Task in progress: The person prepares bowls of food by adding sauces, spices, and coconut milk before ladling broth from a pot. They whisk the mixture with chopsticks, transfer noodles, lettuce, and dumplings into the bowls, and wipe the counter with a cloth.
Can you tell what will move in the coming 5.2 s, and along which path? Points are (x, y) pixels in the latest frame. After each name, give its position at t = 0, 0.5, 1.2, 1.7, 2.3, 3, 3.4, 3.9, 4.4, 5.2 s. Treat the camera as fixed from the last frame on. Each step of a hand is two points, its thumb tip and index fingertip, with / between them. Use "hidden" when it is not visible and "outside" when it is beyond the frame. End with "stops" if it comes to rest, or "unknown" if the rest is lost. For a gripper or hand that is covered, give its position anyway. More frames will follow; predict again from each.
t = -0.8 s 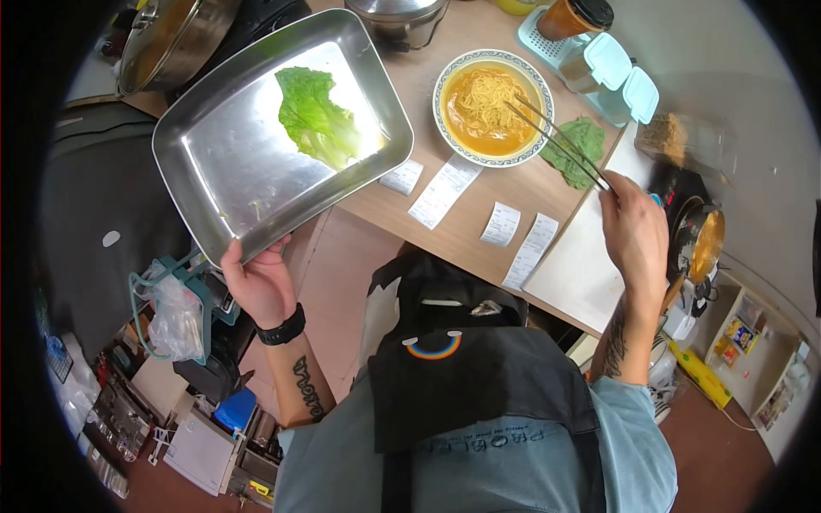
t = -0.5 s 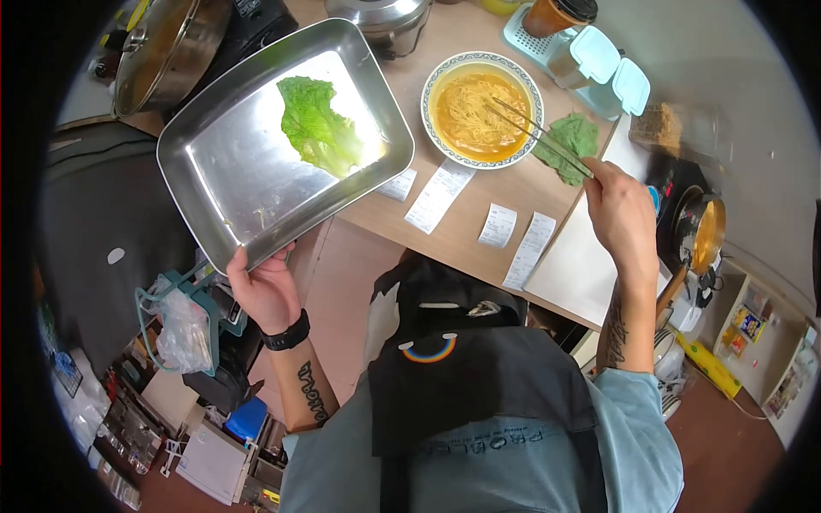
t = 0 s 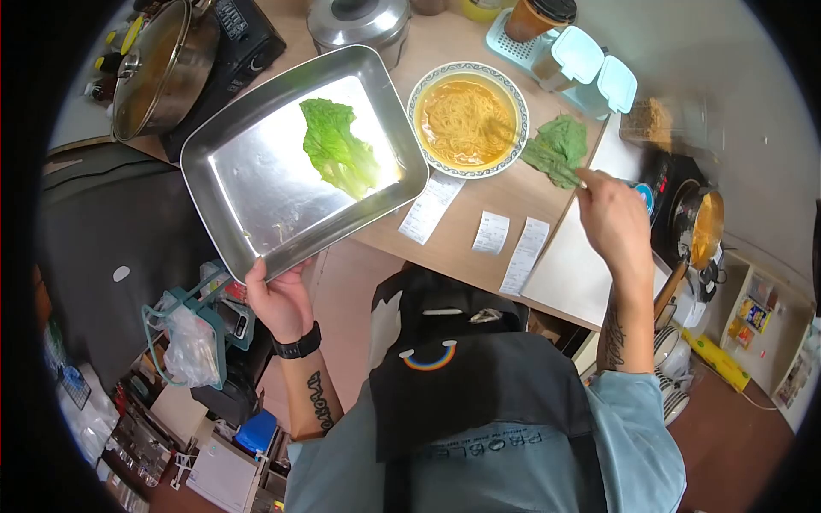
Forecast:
rectangular steel tray: (304, 164) (326, 169) (308, 158) (277, 166) (447, 221) (627, 323) (647, 327) stops
long metal tongs: (539, 156) (511, 146) (451, 170) (486, 178) (606, 314) (605, 404) (607, 386) (604, 376) (601, 365) (605, 360)
green lettuce leaf: (337, 147) (363, 155) (375, 121) (431, 130) (413, 119) stops
green cleaning cloth: (555, 149) (555, 149) (555, 149) (555, 149) (555, 149) (555, 149) (566, 140) (602, 191) (635, 283) (657, 218)
left hand: (252, 259)/(259, 231) (276, 261)/(281, 233) (284, 255)/(262, 229) (250, 263)/(256, 240) (361, 275)/(361, 239) (642, 308)/(627, 294) (571, 169)/(570, 151) (600, 213)/(612, 202) (618, 300)/(628, 296) (643, 248)/(658, 233)
right hand: (576, 186)/(575, 175) (562, 176)/(556, 162) (534, 229)/(530, 211) (542, 226)/(542, 207) (583, 367)/(596, 350) (583, 424)/(590, 415) (589, 413)/(594, 403) (588, 405)/(593, 394) (588, 397)/(593, 386) (591, 392)/(597, 381)

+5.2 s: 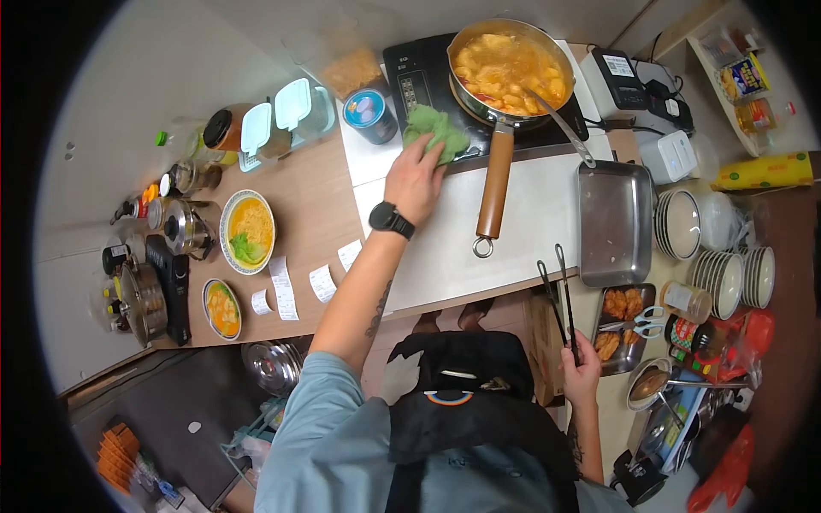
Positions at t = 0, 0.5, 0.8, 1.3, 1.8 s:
long metal tongs: (561, 303) (542, 294) (553, 303) (533, 307) (492, 299)
green cleaning cloth: (436, 132) (467, 137) (440, 142) (440, 194) (406, 207)
left hand: (445, 170)/(442, 143) (467, 170)/(470, 156) (430, 170)/(435, 157) (432, 224)/(436, 212) (270, 273)/(259, 269)
right hand: (565, 350)/(571, 332) (548, 342)/(555, 324) (552, 352)/(562, 333) (531, 359)/(544, 340) (496, 353)/(507, 330)

